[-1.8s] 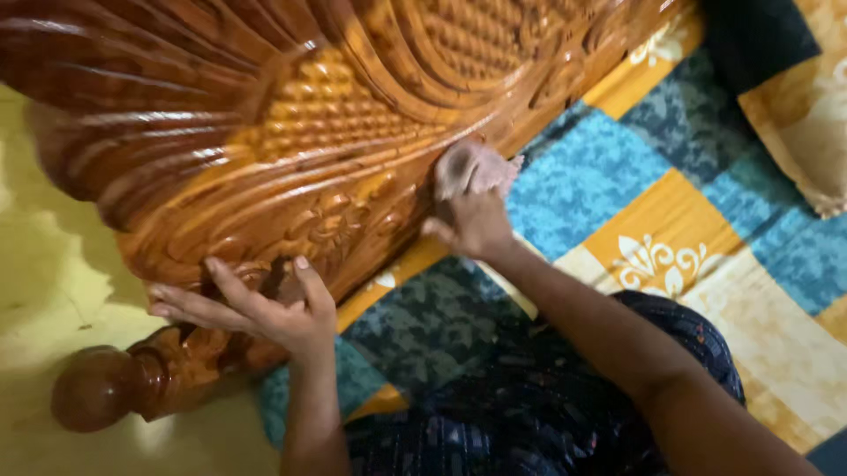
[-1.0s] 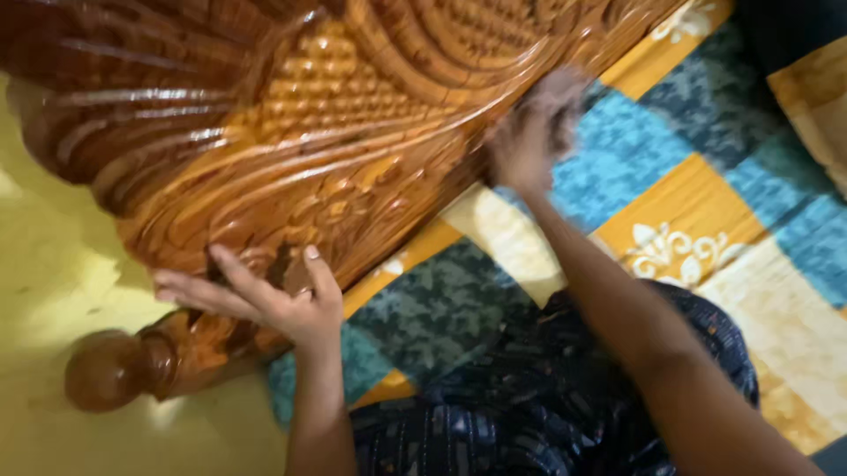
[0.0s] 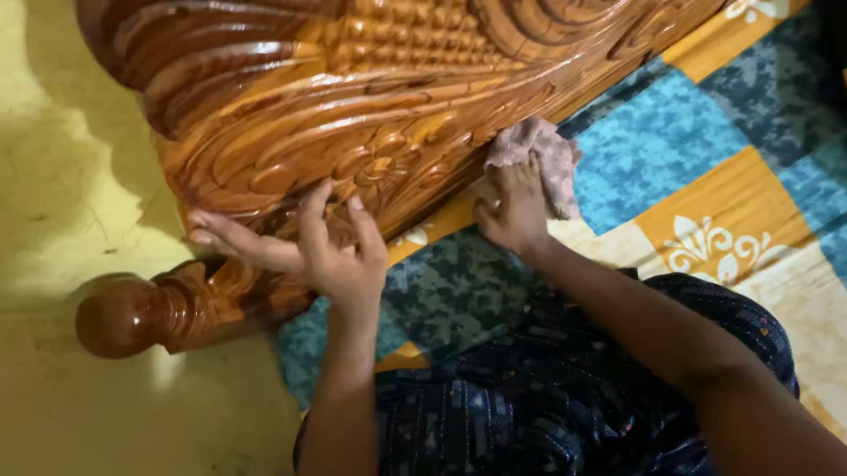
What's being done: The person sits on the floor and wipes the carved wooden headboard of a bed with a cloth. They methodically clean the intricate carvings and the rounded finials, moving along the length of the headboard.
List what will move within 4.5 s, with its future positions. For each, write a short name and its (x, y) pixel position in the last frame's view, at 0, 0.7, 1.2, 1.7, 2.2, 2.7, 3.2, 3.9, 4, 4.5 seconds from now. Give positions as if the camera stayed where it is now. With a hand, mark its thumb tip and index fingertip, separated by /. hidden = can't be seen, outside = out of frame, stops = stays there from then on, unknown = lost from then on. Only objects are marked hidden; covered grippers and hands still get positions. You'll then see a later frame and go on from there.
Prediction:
pinkish-grey cleaning cloth: (540, 159) (583, 122) (606, 112) (620, 65) (608, 90) (655, 49) (672, 26) (612, 105) (613, 85) (617, 99)
left hand: (349, 196)/(328, 188) (352, 203)/(333, 198) (356, 207)/(339, 201) (392, 195)/(367, 187) (398, 197)/(370, 186) (394, 197)/(374, 191) (414, 196)/(387, 189) stops
right hand: (479, 204)/(492, 167) (600, 85)/(612, 77) (545, 135)/(597, 93) (533, 123)/(579, 70) (547, 124)/(601, 68) (593, 86)/(641, 31) (603, 88)/(650, 21) (524, 146)/(581, 74) (537, 134)/(590, 57) (540, 125)/(587, 68)

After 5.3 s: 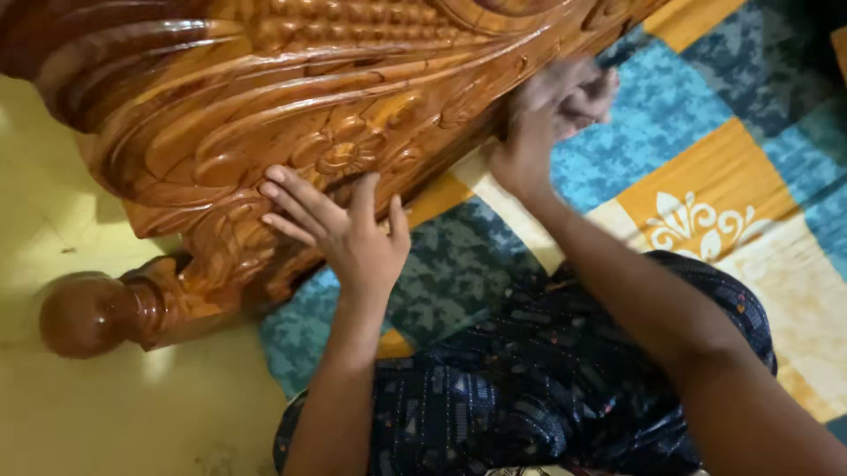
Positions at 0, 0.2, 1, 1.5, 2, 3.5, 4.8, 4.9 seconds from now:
pinkish-grey cleaning cloth: (572, 97) (548, 110) (480, 140) (465, 153) (407, 199) (395, 254) (325, 215) (315, 201)
left hand: (393, 186)/(373, 175) (392, 187)/(370, 177) (392, 208)/(366, 177) (406, 290)/(387, 274) (254, 277)/(262, 296) (381, 271)/(332, 208) (306, 205)/(316, 209) (307, 203)/(315, 228)
right hand: (492, 135)/(517, 88) (455, 179)/(488, 110) (424, 188)/(448, 120) (409, 172)/(425, 176) (412, 177)/(407, 174) (438, 225)/(424, 223) (432, 178)/(423, 167) (432, 180)/(422, 168)

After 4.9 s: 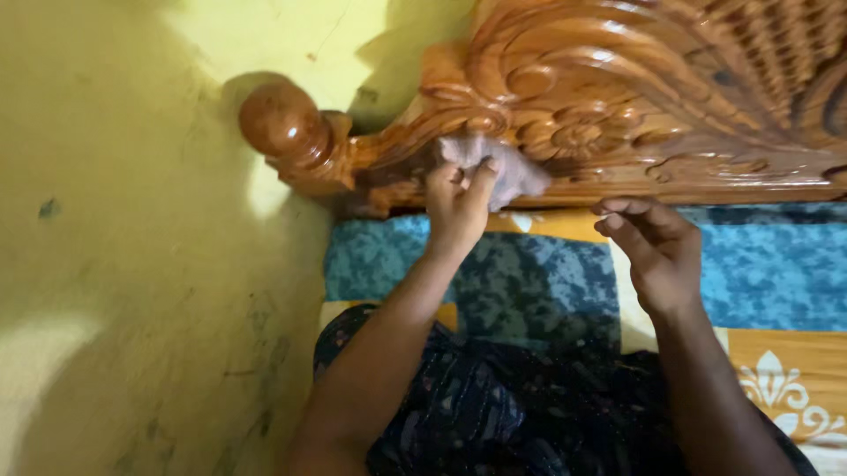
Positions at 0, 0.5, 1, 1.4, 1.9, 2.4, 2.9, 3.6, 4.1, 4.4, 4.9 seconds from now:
pinkish-grey cleaning cloth: (498, 169) (523, 157) (544, 187) (570, 191) (604, 196) (637, 166) (674, 201) (725, 224) (768, 220) (752, 230) (718, 225)
left hand: (491, 167)/(477, 190) (513, 162)/(517, 156) (536, 169)/(543, 153) (571, 159)/(569, 143) (605, 152)/(602, 150) (651, 145)/(642, 141) (707, 181)/(692, 174) (791, 215)/(782, 220) (791, 225)/(798, 218) (756, 220)/(761, 219) (716, 212)/(700, 212)
right hand: (616, 221)/(614, 206) (620, 217)/(615, 203) (616, 218)/(607, 205) (656, 207)/(644, 195) (761, 203)/(745, 189) outside outside outside outside outside outside

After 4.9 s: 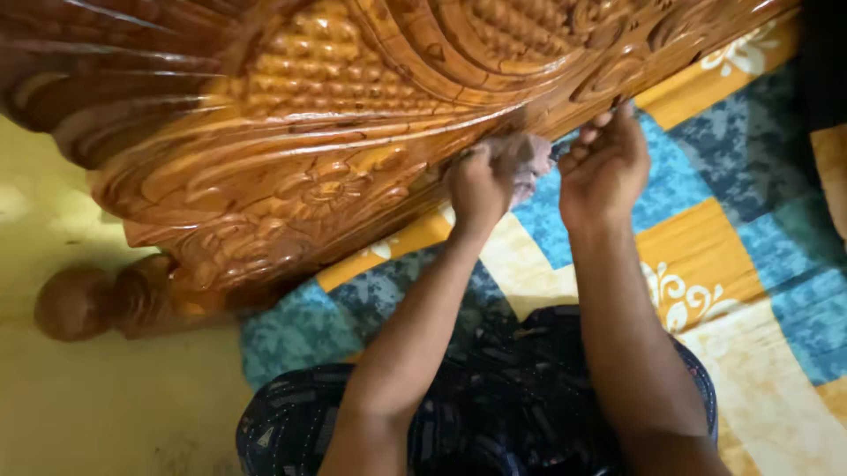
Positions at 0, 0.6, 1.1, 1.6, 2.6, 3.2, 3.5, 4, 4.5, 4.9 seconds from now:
pinkish-grey cleaning cloth: (519, 163) (455, 208) (446, 175) (415, 187) (455, 136) (481, 145) (508, 131) (437, 164) (550, 122) (318, 150)
left hand: (509, 153)/(499, 158) (435, 185)/(435, 183) (437, 163)/(437, 158) (399, 169)/(396, 163) (446, 120)/(438, 138) (467, 133)/(457, 134) (505, 112)/(497, 100) (425, 144)/(429, 145) (546, 100)/(548, 100) (224, 124)/(224, 123)
right hand: (633, 111)/(613, 119) (610, 106)/(594, 110) (547, 119)/(532, 137) (450, 180)/(445, 194) (448, 238)/(460, 231) (483, 200)/(481, 192) (495, 207)/(501, 195) (470, 215)/(458, 208) (515, 198)/(529, 186) (437, 204)/(429, 148)

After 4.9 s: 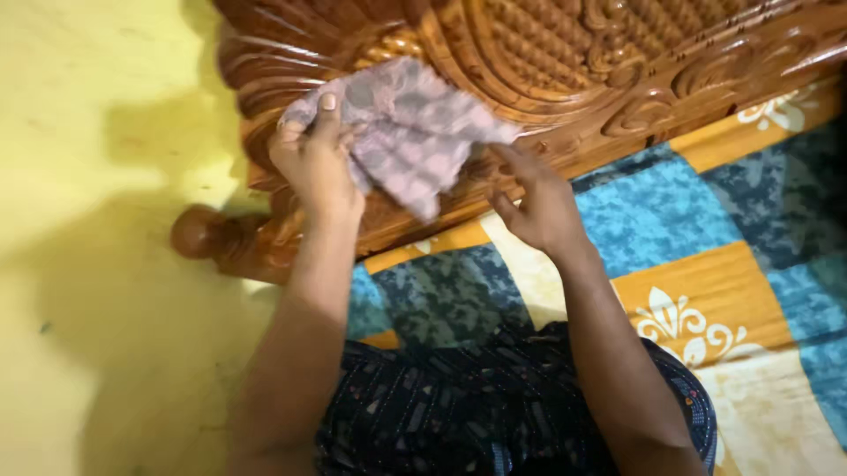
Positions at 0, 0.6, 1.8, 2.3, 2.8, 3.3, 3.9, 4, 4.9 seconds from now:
pinkish-grey cleaning cloth: (404, 130) (457, 132) (417, 108) (349, 42) (334, 37) (357, 92) (326, 154) (381, 159) (361, 121)
left hand: (341, 97)/(341, 96) (444, 86)/(456, 101) (210, 94)/(225, 30) (183, 108)/(219, 36) (209, 101)/(235, 44) (194, 94)/(231, 58) (201, 116)/(241, 79) (213, 112)/(255, 82) (232, 111)/(257, 105)
right hand: (490, 192)/(493, 144) (429, 204)/(457, 129) (369, 125)/(358, 71) (348, 89)/(321, 11) (333, 54)/outside (282, 110)/(267, 67) (292, 155)/(267, 109) (387, 187)/(372, 118) (331, 134)/(314, 110)

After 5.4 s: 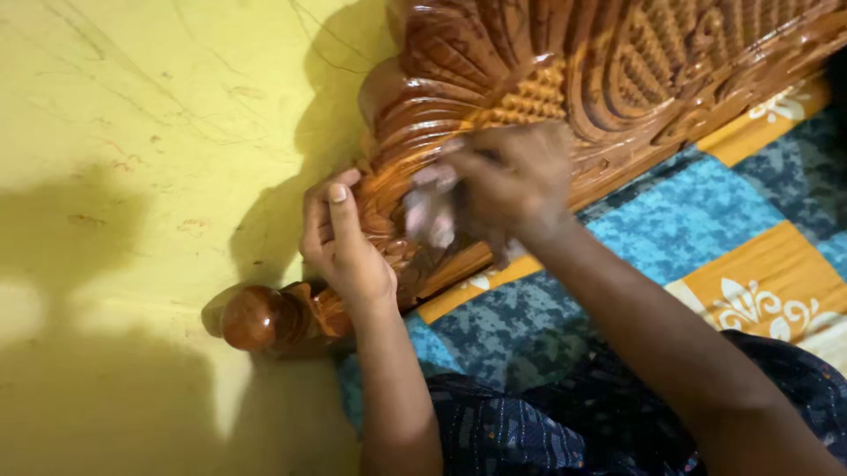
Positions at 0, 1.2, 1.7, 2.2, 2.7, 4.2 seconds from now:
pinkish-grey cleaning cloth: (447, 209) (591, 179) (529, 141) (530, 113) (501, 141) (556, 95)
left hand: (338, 188)/(349, 180) (372, 181)/(359, 182) (360, 179)/(351, 181) (373, 176)/(342, 158) (367, 180)/(358, 171) (366, 188)/(349, 163)
right hand: (440, 170)/(448, 151) (596, 162)/(601, 157) (512, 138)/(525, 130) (465, 176)/(498, 108) (442, 197)/(439, 143) (483, 163)/(505, 93)

